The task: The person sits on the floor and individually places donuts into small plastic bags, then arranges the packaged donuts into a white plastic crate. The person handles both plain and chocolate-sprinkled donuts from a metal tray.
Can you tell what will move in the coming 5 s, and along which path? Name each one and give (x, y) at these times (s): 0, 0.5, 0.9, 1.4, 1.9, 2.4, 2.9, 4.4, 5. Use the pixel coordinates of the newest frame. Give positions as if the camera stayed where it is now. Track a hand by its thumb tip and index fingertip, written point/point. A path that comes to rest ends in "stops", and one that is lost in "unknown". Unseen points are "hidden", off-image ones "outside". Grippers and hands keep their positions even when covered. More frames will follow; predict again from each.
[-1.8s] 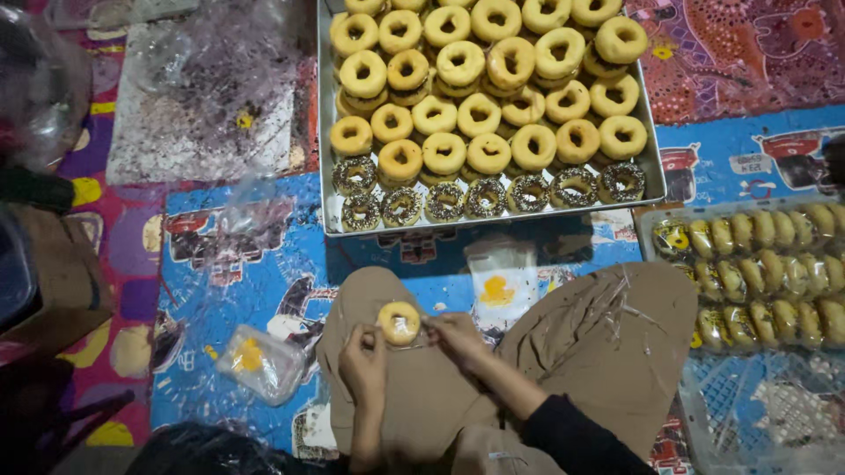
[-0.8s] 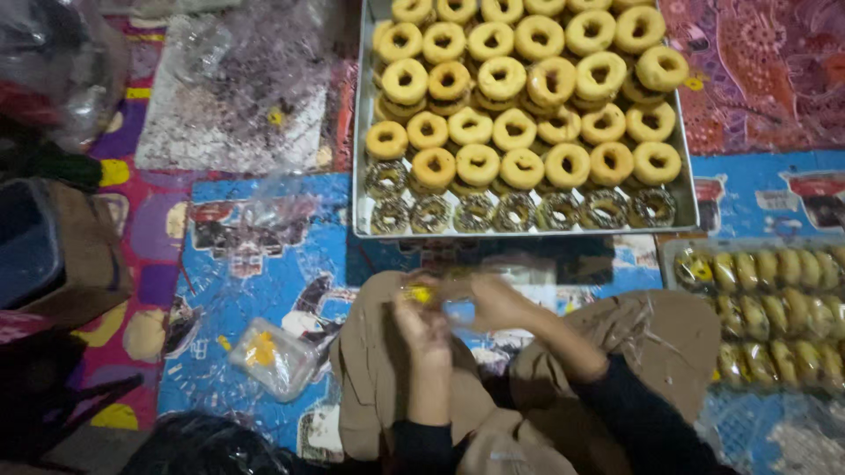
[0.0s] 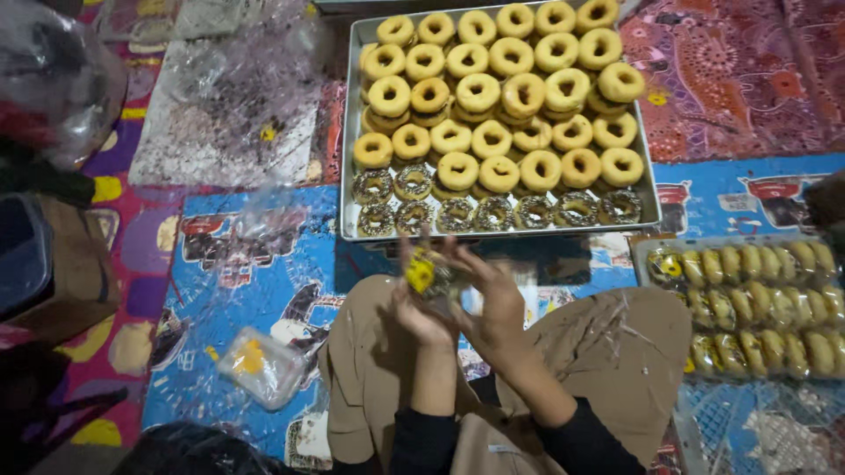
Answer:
golden sprinkled donut: (430, 273) (513, 364) (512, 318) (417, 291) (442, 281) (447, 279) (447, 279) (447, 279) hidden
sprinkled donut: (457, 170) (457, 170) (457, 170) (457, 170) (457, 170) (457, 170) (461, 170) (507, 309) (420, 311)
clear bag with yellow logo: (422, 273) (511, 362) (506, 322) (416, 291) (442, 282) (447, 279) (447, 279) (447, 279) hidden
clear bag with yellow logo: hidden hidden hidden hidden (494, 304) (522, 274) (384, 264) (515, 318) (423, 311)
left hand: (396, 275)/(394, 232) (483, 306)/(489, 302) (506, 346)/(504, 329) (402, 283)/(398, 285) (423, 280)/(417, 287) (541, 303)/(545, 288) (354, 260)/(366, 251) (506, 346)/(503, 334) (400, 280)/(399, 283)
right hand: (457, 301)/(471, 252) (521, 333)/(515, 290) (515, 353)/(513, 339) (442, 299)/(440, 292) (489, 290)/(494, 281) (523, 310)/(513, 296) (453, 183)/(461, 146) (523, 350)/(517, 331) (441, 290)/(434, 278)

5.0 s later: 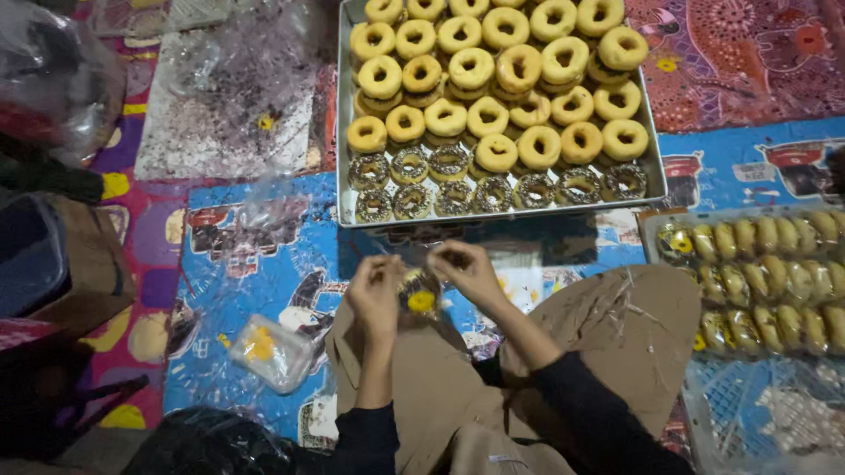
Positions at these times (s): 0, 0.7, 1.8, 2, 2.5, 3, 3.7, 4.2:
bagged donut: hidden hidden (432, 351) (635, 315) (740, 391) (714, 390) stops
golden sprinkled donut: hidden hidden (442, 367) (629, 331) (766, 391) (739, 390) stops
sprinkled donut: (420, 296) (448, 256) (451, 386) (622, 350) (786, 392) (767, 391) stops
clear bag with yellow logo: (420, 296) (448, 256) hidden hidden hidden hidden hidden hidden
clear bag with yellow logo: hidden hidden hidden hidden hidden hidden (502, 284) (399, 255)
left hand: (395, 266)/(395, 268) (442, 247)/(415, 254) (473, 416)/(415, 322) (550, 443)/(504, 312) (590, 373)/(554, 293) (529, 316)/(511, 286) (498, 276)/(490, 266) (381, 250)/(392, 246)
right hand: (437, 275)/(431, 262) (451, 252)/(462, 253) (447, 405)/(435, 336) (614, 364)/(635, 319) (718, 383)/(797, 386) (690, 326)/(708, 311) (506, 294)/(499, 283) (471, 191)/(473, 179)

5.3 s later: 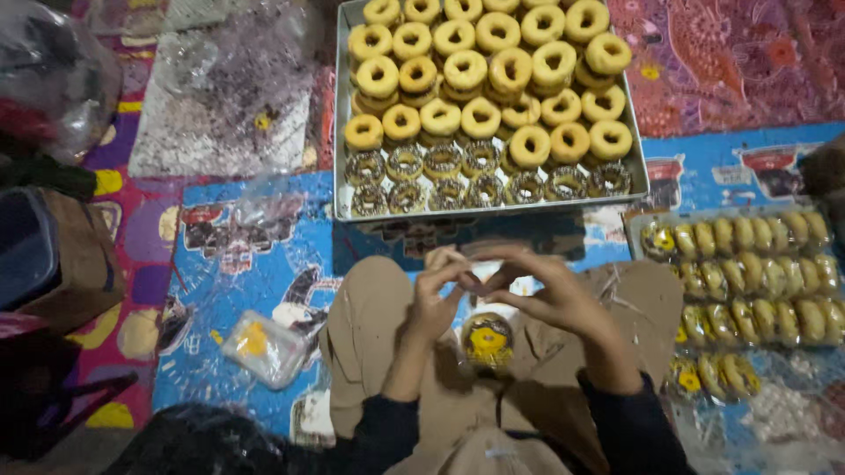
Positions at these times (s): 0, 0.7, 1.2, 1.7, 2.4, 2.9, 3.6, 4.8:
sprinkled donut: (487, 339) (422, 329) (405, 315) (420, 296) (444, 264) stops
sprinkled donut: (529, 146) (529, 146) (529, 146) (529, 146) (521, 159) (539, 215) (521, 288) (470, 280)
clear bag with yellow logo: (487, 336) (424, 325) (406, 315) (420, 295) (443, 264) stops
clear bag with yellow logo: hidden hidden hidden (492, 291) (405, 242) (407, 231) (431, 251) (407, 271)
left hand: (474, 285)/(463, 268) (406, 275)/(413, 277) (392, 309)/(383, 317) (465, 268)/(449, 263) (377, 232)/(382, 225) (391, 228)/(400, 207) (463, 245)/(423, 216) (463, 294)/(488, 237)
right hand: (497, 303)/(485, 266) (526, 274)/(525, 261) (452, 313)/(453, 316) (490, 288)/(489, 286) (507, 157)/(536, 136) (533, 228)/(577, 187) (522, 309)/(571, 270) (483, 303)/(555, 258)

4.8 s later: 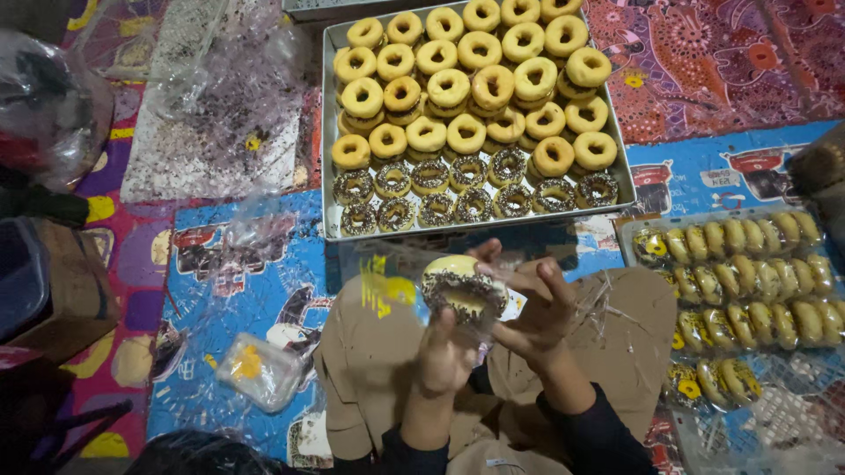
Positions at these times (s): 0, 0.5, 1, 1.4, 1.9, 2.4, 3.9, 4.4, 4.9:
sprinkled donut: (462, 288) (442, 324) (462, 292) (451, 301) (437, 313) (390, 294) hidden hidden hidden
golden sprinkled donut: (553, 156) (553, 156) (553, 156) (553, 156) (553, 156) (553, 156) (555, 142) (436, 260) (524, 363)
clear bag with yellow logo: (389, 292) (384, 317) (456, 295) (486, 329) (437, 313) (390, 296) hidden hidden hidden
clear bag with yellow logo: hidden hidden hidden hidden hidden hidden (412, 257) (433, 258) (522, 358)
left hand: (449, 315)/(475, 249) (414, 333)/(400, 260) (437, 293)/(444, 268) (477, 338)/(473, 323) (412, 327)/(411, 318) (372, 305)/(367, 316) (391, 253)/(405, 248) (416, 258)/(412, 232) (481, 317)/(480, 305)
right hand: (473, 318)/(544, 271) (468, 337)/(512, 274) (470, 330)/(500, 270) (512, 320)/(500, 293) (508, 279)/(509, 259) (420, 301)/(419, 306) (535, 156)/(565, 134) (471, 286)/(489, 234) (530, 305)/(519, 266)

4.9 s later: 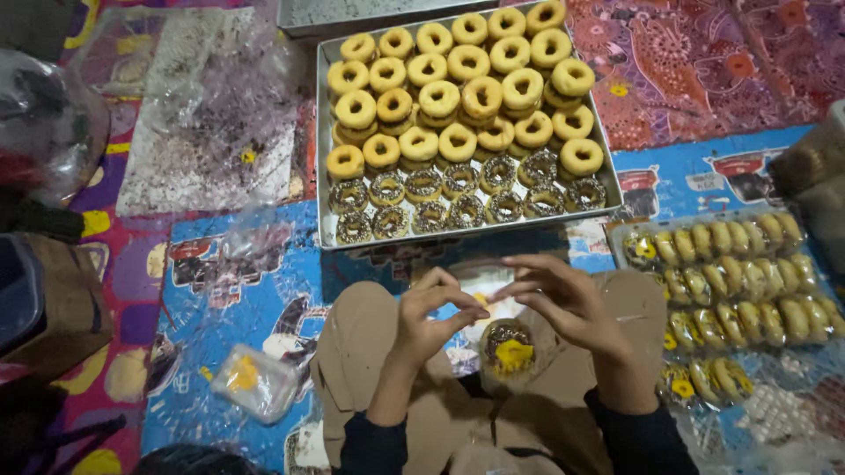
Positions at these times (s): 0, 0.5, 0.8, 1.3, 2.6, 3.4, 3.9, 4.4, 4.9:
sprinkled donut: hidden hidden hidden hidden (798, 362) (751, 379) stops
sprinkled donut: hidden (428, 276) hidden hidden (823, 361) (772, 378) stops
golden sprinkled donut: (508, 347) (439, 326) (399, 314) (427, 276) (842, 364) (791, 377) stops
sprinkled donut: (581, 156) (581, 156) (581, 156) (581, 156) (581, 156) (581, 156) (581, 156) (581, 156) (509, 259)
clear bag with yellow logo: (508, 347) (439, 329) (400, 313) (428, 278) hidden hidden hidden hidden hidden
clear bag with yellow logo: hidden hidden hidden hidden hidden hidden (477, 298) (428, 273) (414, 277)
left hand: (470, 310)/(468, 298) (412, 308)/(412, 298) (378, 278)/(380, 281) (416, 276)/(399, 280) (544, 361)/(520, 290) (477, 343)/(463, 309) (468, 292)/(455, 284) (405, 267)/(416, 260) (396, 273)/(407, 260)
right hand: (515, 296)/(504, 259) (516, 288)/(514, 269) (424, 290)/(422, 285) (431, 285)/(443, 285) (757, 363)/(835, 359) (551, 309)/(545, 294) (481, 307)/(481, 303) (523, 211)/(536, 203) (507, 268)/(537, 216)

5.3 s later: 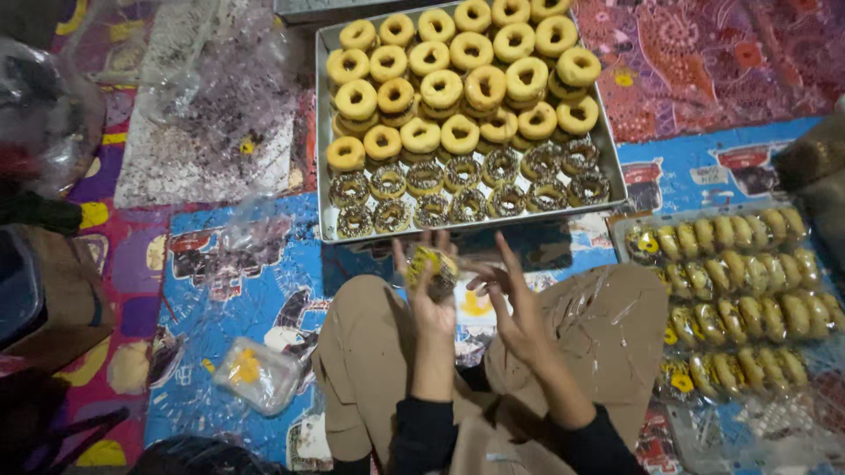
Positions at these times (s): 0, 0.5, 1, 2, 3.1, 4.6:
sprinkled donut: (433, 272) (502, 315) (420, 324) hidden hidden hidden
chocolate-sprinkled donut: (424, 178) (424, 178) (424, 178) (424, 178) (438, 282) (412, 317)
clear bag with yellow logo: (424, 268) (502, 317) (421, 320) hidden hidden hidden
clear bag with yellow logo: hidden hidden hidden (471, 287) (374, 279) (412, 317)
left hand: (431, 267)/(404, 243) (489, 334)/(481, 322) (408, 298)/(413, 298) (455, 269)/(442, 267) (349, 279)/(368, 251) (385, 275)/(386, 277)
right hand: (474, 287)/(489, 238) (525, 319)/(505, 296) (524, 291)/(518, 276) (473, 284)/(468, 281) (415, 292)/(449, 212) (448, 305)/(442, 279)

